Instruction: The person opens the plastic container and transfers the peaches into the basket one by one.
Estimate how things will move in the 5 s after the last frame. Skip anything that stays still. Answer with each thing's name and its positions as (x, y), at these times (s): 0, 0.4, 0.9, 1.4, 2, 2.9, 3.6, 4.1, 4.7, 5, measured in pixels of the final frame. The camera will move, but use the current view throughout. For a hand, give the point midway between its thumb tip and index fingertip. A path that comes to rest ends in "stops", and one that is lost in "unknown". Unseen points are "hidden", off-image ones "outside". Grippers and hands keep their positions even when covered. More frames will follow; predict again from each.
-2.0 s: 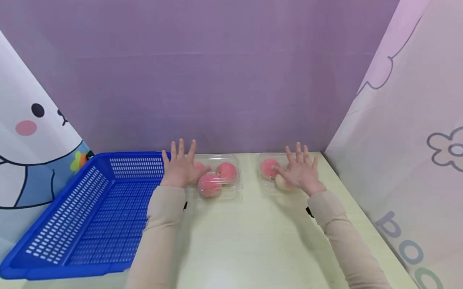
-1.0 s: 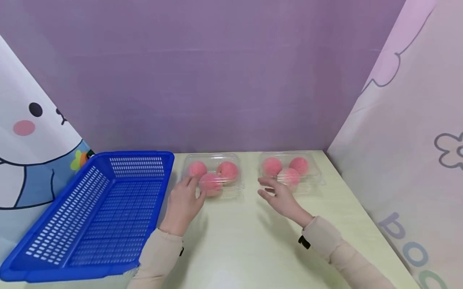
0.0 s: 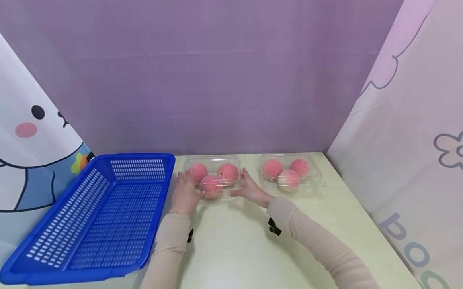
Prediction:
left hand: (194, 182) (194, 182) (197, 184) (198, 184) (197, 182) (199, 182) (199, 180) (198, 181) (218, 185) (227, 187)

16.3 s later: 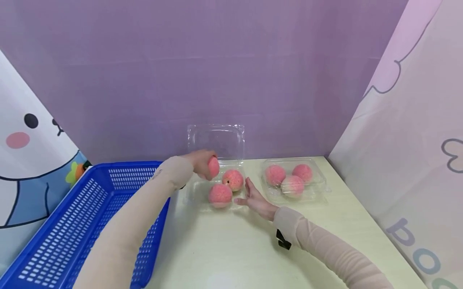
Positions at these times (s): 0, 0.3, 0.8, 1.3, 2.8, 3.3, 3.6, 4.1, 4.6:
pink peach: hidden (207, 168) (201, 169) (190, 172) (133, 178) (122, 186) (120, 192) (121, 196) (125, 195)

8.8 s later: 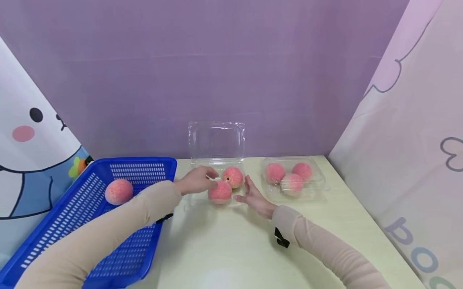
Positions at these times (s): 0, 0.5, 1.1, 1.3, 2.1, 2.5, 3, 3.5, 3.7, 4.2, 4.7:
pink peach: (220, 192) (220, 191) (221, 190) (221, 191) (220, 191) (219, 189) (218, 181) (218, 176) (214, 177) (197, 186) (170, 178)
left hand: (216, 181) (222, 186) (225, 191) (225, 192) (225, 192) (224, 191) (222, 181) (222, 178) (219, 179) (202, 188) (175, 178)

